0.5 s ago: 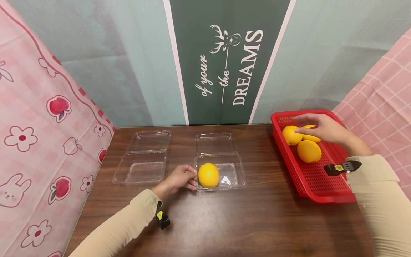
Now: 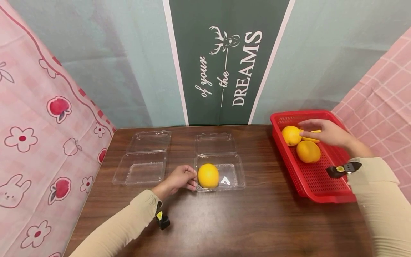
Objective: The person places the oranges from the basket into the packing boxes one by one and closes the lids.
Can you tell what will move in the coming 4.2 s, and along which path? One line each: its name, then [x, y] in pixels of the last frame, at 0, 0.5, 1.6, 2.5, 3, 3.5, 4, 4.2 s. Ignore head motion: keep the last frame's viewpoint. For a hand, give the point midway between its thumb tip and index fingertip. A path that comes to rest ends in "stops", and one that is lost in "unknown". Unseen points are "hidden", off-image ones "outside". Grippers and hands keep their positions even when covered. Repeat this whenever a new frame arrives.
orange: [308, 151] [308, 151] [308, 151] [307, 162] [306, 160] [305, 159] stops
right hand: [307, 130] [310, 136] [311, 148] [309, 153] stops

